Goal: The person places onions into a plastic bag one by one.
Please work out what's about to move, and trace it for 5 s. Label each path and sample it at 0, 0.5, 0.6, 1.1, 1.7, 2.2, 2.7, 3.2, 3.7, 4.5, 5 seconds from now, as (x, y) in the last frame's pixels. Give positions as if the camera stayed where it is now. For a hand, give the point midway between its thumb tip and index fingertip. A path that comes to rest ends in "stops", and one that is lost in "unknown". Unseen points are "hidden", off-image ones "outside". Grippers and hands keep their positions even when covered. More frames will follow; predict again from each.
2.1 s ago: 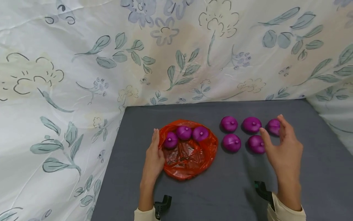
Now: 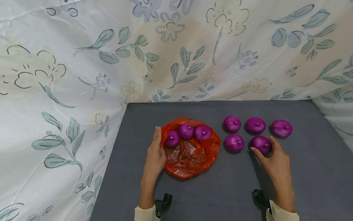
purple onion: (260, 145) (261, 145) (261, 145) (263, 138) (232, 125) (207, 127) (182, 141) (176, 149) (171, 149) stops
right hand: (265, 143) (264, 143) (265, 143) (267, 136) (235, 124) (208, 127) (182, 141) (175, 149) (171, 148) stops

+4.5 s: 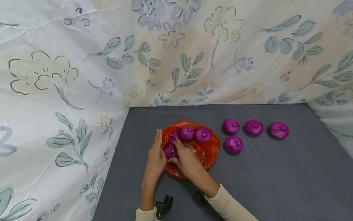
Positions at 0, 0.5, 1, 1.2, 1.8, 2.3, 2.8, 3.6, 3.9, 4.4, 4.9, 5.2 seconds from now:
right hand: (171, 151) (173, 149) (197, 132) (218, 123) (289, 119) (300, 125) (294, 122) (288, 124) (285, 126) (283, 128) (283, 129) (285, 125)

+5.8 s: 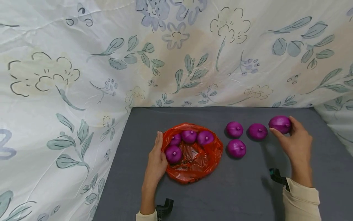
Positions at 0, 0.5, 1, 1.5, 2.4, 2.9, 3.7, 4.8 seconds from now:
purple onion: (280, 125) (268, 123) (250, 126) (235, 127) (206, 135) (195, 140) (187, 147) (187, 151)
right hand: (284, 122) (272, 120) (253, 124) (236, 126) (206, 135) (195, 141) (187, 147) (189, 151)

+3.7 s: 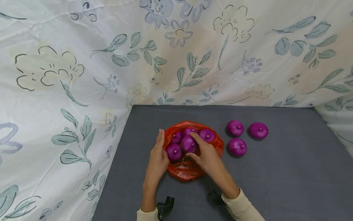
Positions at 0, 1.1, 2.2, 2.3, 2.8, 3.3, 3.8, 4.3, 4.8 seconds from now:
right hand: (189, 145) (190, 149) (212, 145) (215, 144) (227, 142) (235, 135) (269, 130) (284, 127) (286, 128)

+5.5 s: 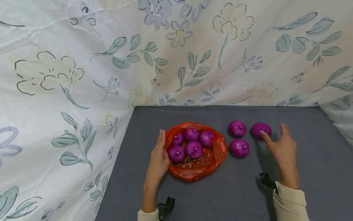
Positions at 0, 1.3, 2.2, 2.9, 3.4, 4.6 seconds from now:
purple onion: (261, 131) (260, 131) (266, 125) (250, 119) (229, 123) (206, 146)
right hand: (276, 128) (264, 128) (270, 122) (253, 118) (231, 123) (207, 146)

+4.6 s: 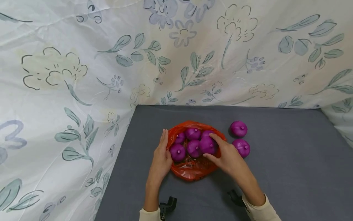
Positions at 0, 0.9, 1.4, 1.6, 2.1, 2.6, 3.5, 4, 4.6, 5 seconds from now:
right hand: (208, 145) (213, 149) (213, 149) (213, 149) (212, 148) (233, 136) (257, 138) (246, 144) stops

